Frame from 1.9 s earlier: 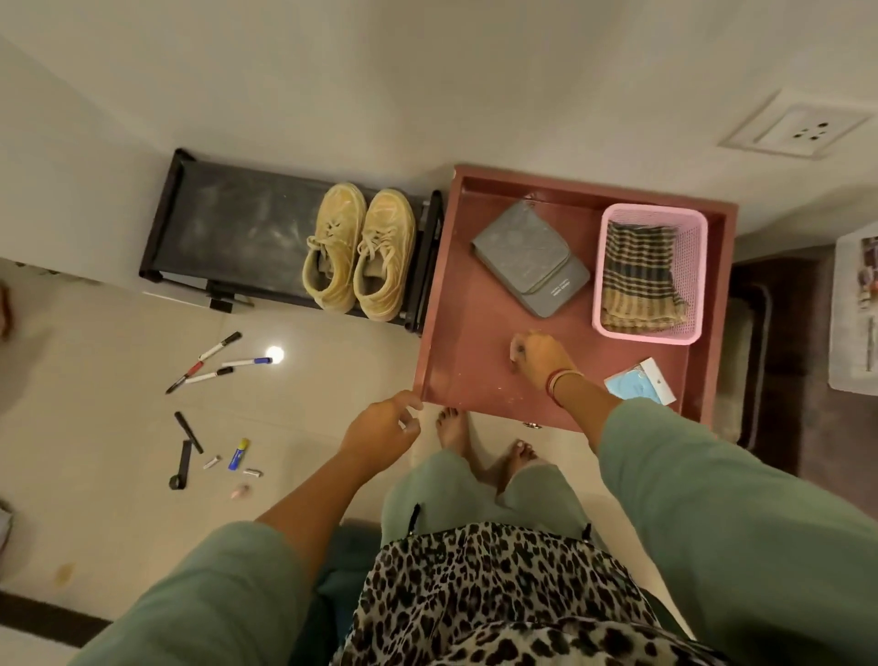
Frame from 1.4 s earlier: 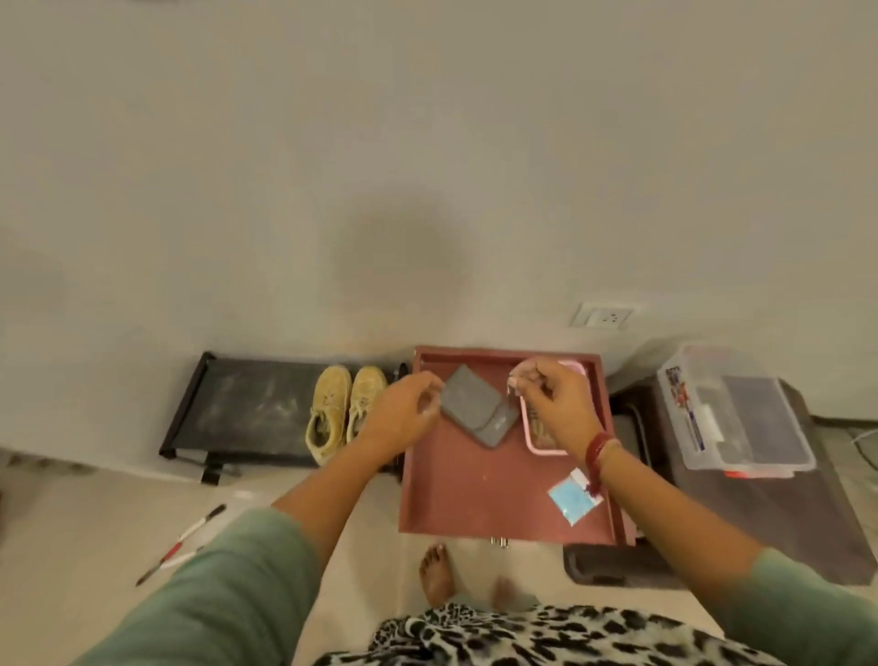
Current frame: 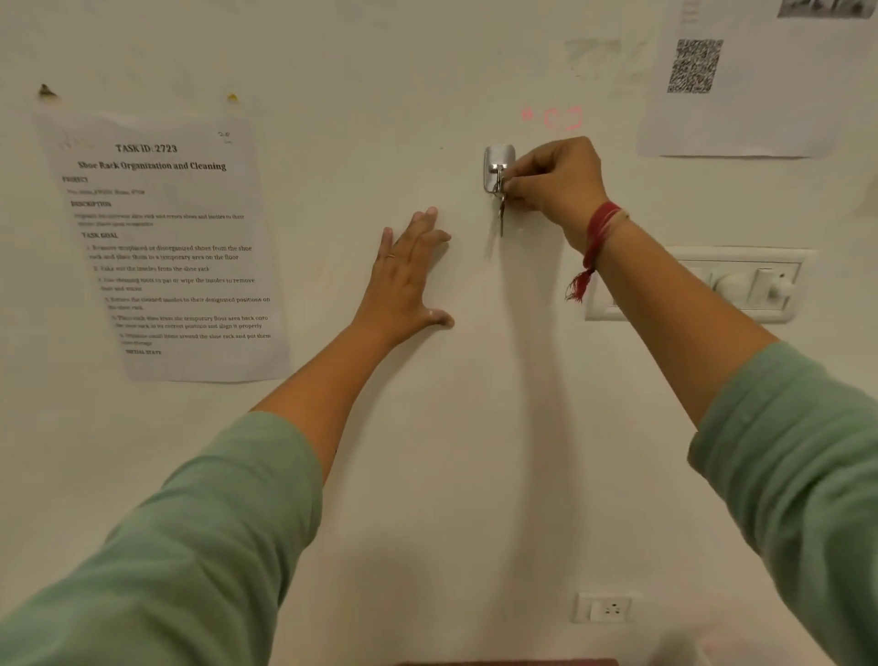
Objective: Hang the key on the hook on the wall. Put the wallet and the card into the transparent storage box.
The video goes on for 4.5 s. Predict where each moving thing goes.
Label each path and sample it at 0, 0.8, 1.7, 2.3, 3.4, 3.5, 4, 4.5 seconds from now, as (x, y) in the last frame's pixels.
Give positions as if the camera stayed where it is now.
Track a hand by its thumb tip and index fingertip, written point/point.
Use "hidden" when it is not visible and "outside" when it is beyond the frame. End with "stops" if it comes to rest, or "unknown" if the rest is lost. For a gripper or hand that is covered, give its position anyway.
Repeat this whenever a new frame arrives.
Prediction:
metal key on ring: (501, 199) (498, 220) hidden hidden hidden hidden hidden hidden
left hand: (455, 321)/(440, 235) (451, 318)/(444, 237) outside outside outside outside outside outside
right hand: (510, 190)/(506, 179) (513, 379)/(527, 353) outside outside outside outside outside outside

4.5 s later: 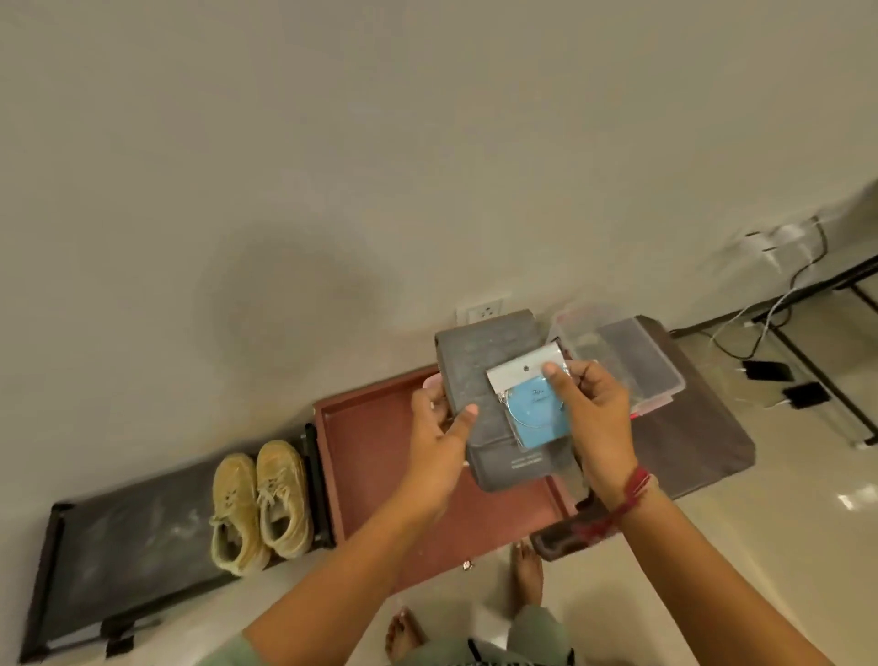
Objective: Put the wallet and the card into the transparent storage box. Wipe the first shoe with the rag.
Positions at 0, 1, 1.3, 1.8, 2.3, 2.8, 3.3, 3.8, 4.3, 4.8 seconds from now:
gray wallet: (497, 401) (631, 341) (608, 357) (600, 364) (600, 364) (600, 364) (600, 364) (600, 364) hidden hidden
blue and white card packet: (534, 397) (632, 333) (607, 345) (597, 349) (597, 349) (597, 349) (597, 349) (597, 349) hidden hidden
checkered rag: (469, 410) (469, 410) (469, 410) (469, 410) (469, 410) (469, 410) (467, 412) (461, 404) (423, 505) (419, 508)
left hand: (470, 407)/(451, 386) (614, 383)/(558, 338) (610, 388)/(562, 334) (609, 388)/(562, 335) (607, 389)/(562, 337) (492, 422)/(474, 394) (406, 485)/(390, 460) (372, 495)/(357, 477) (301, 572)/(278, 545) (305, 566)/(274, 529)
right hand: (548, 365)/(548, 378) (636, 333)/(634, 312) (614, 345)/(619, 338) (605, 391)/(592, 356) (593, 380)/(584, 347) (580, 373)/(575, 373) (451, 415)/(451, 399) (461, 386)/(449, 380) (411, 531)/(398, 501) (403, 535)/(406, 526)

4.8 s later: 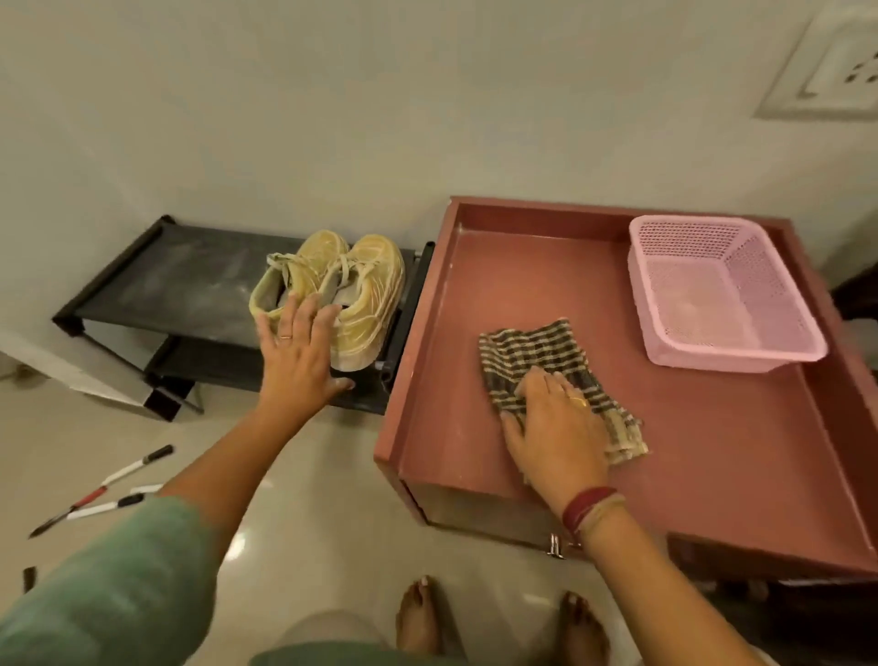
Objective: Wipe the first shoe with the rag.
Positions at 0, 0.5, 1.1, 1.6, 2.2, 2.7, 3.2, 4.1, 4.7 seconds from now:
checkered rag: (554, 387) (584, 438) (618, 402) (689, 405) (633, 435) (585, 397) (614, 413) (553, 401) (520, 387)
yellow sneaker: (364, 299) (364, 298) (352, 251) (543, 408) (560, 408) (554, 414) (559, 419) (504, 408) (503, 418)
left hand: (346, 398)/(332, 312) (350, 377)/(330, 295) (338, 360)/(333, 190) (544, 545)/(554, 357) (596, 515)/(554, 366) (585, 498)/(535, 345) (606, 507)/(563, 356) (514, 517)/(455, 341) (519, 510)/(457, 334)
right hand: (507, 412)/(519, 400) (512, 454)/(530, 394) (638, 395)/(626, 364) (729, 390)/(713, 361) (634, 415)/(609, 364) (618, 454)/(562, 400) (629, 476)/(570, 412) (539, 388)/(503, 341) (544, 435)/(490, 380)

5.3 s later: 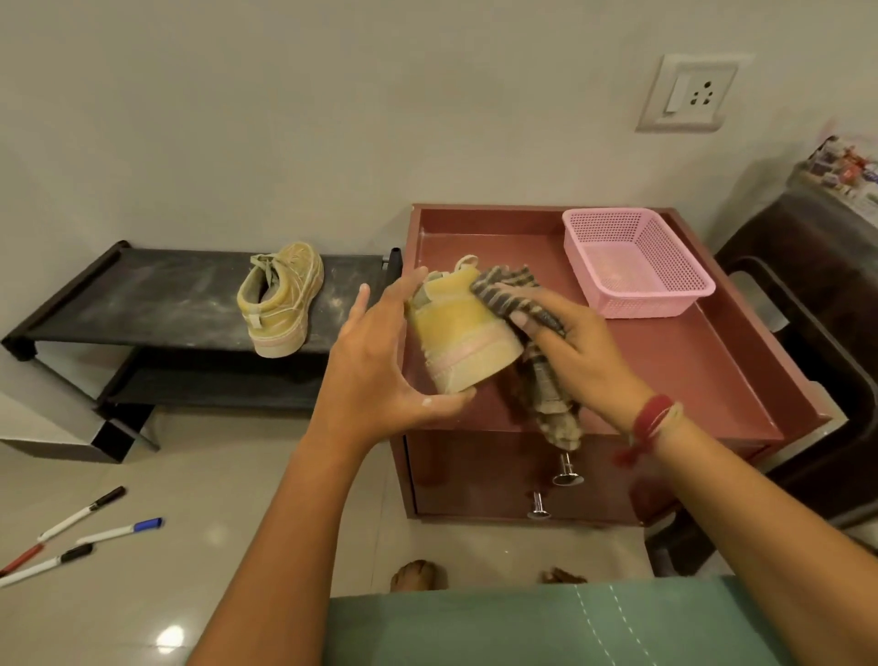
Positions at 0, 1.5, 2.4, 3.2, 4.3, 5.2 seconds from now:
checkered rag: (528, 336) (491, 326) (548, 349) (544, 350) (545, 373) (565, 372)
yellow sneaker: (461, 327) (447, 337) (459, 343) (461, 335) (480, 351) (474, 338)
left hand: (478, 389)/(428, 271) (454, 396)/(415, 279) (439, 420)/(429, 303) (458, 400)/(427, 298) (435, 421)/(475, 323) (408, 394)/(446, 305)
right hand: (509, 318)/(488, 289) (477, 322)/(449, 287) (523, 319)/(505, 305) (532, 339)/(502, 310) (526, 328)/(504, 306) (551, 319)/(532, 294)

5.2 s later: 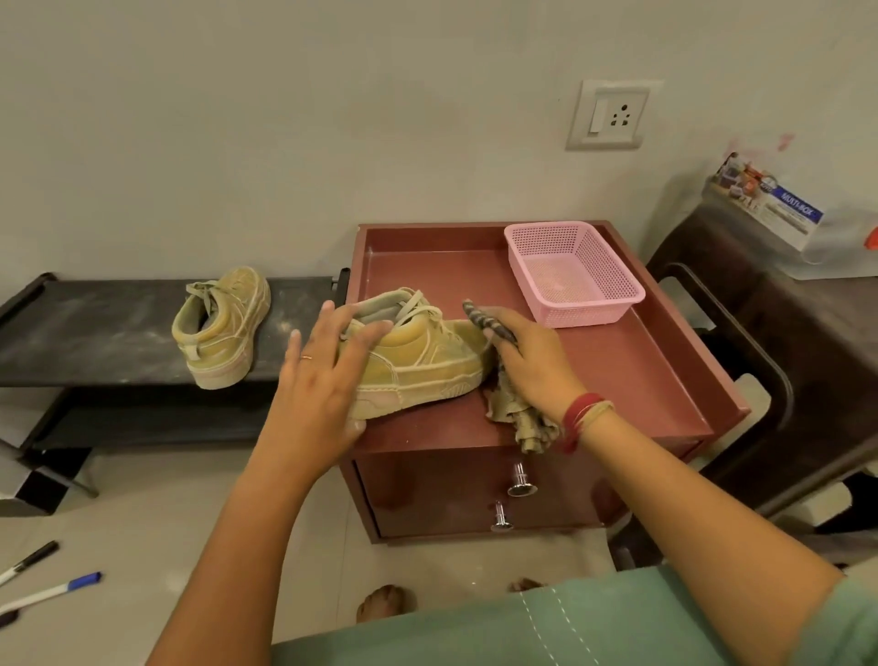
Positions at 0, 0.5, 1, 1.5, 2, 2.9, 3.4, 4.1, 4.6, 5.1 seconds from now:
checkered rag: (508, 384) (490, 388) (547, 378) (518, 385) (515, 377) (515, 395) (512, 383) (515, 382) (503, 386) (534, 389)
yellow sneaker: (414, 357) (403, 359) (411, 359) (410, 363) (410, 372) (406, 373) (398, 374) (402, 359) (400, 360) (408, 358)
left hand: (351, 419)/(383, 326) (356, 418)/(383, 330) (363, 428)/(379, 324) (409, 433)/(391, 336) (386, 375)/(374, 351) (365, 337)/(315, 343) (360, 340)/(324, 354) (378, 356)/(331, 327) (381, 359)/(334, 322) (367, 346)/(326, 321)
right hand: (490, 333)/(471, 310) (489, 367)/(454, 337) (523, 331)/(506, 308) (506, 358)/(480, 336) (501, 365)/(469, 353) (503, 371)/(474, 353) (498, 378)/(466, 354) (499, 361)/(475, 326) (489, 362)/(465, 325) (527, 333)/(518, 313)

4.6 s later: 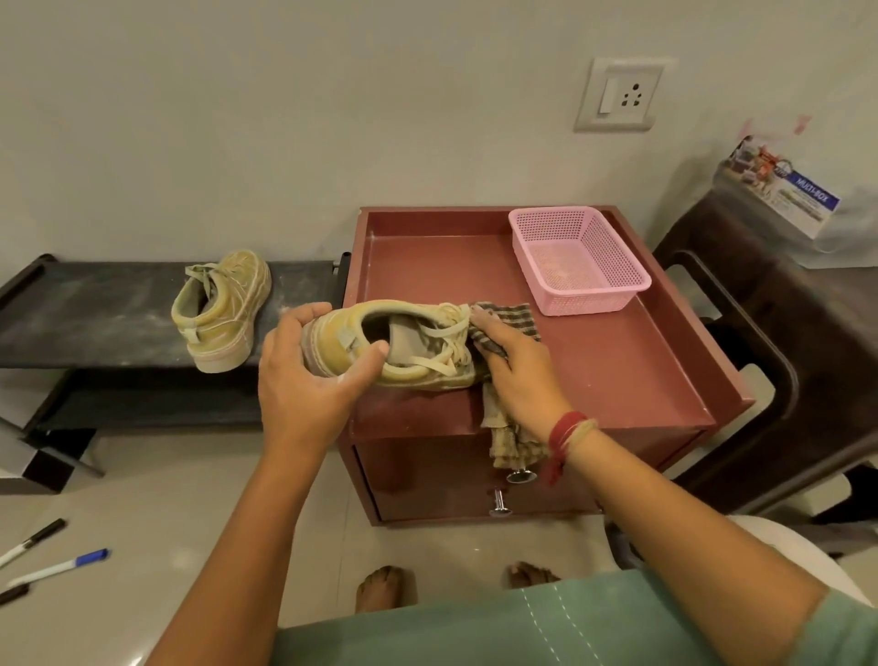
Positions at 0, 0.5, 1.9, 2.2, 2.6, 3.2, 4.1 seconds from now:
checkered rag: (505, 373) (535, 377) (480, 301) (480, 311) (498, 345) (460, 334) (484, 334)
yellow sneaker: (401, 346) (408, 344) (433, 281) (431, 301) (423, 311) (402, 317) (425, 341)
left hand: (381, 344)/(334, 307) (367, 331)/(326, 306) (497, 341)/(415, 242) (483, 344)/(399, 254) (458, 344)/(366, 259) (431, 337)/(348, 269) (455, 378)/(377, 295)
right hand: (491, 349)/(467, 311) (530, 320)/(522, 300) (465, 332)/(438, 311) (466, 310)/(440, 287) (471, 315)/(455, 282) (450, 350)/(431, 311) (454, 342)/(440, 310)

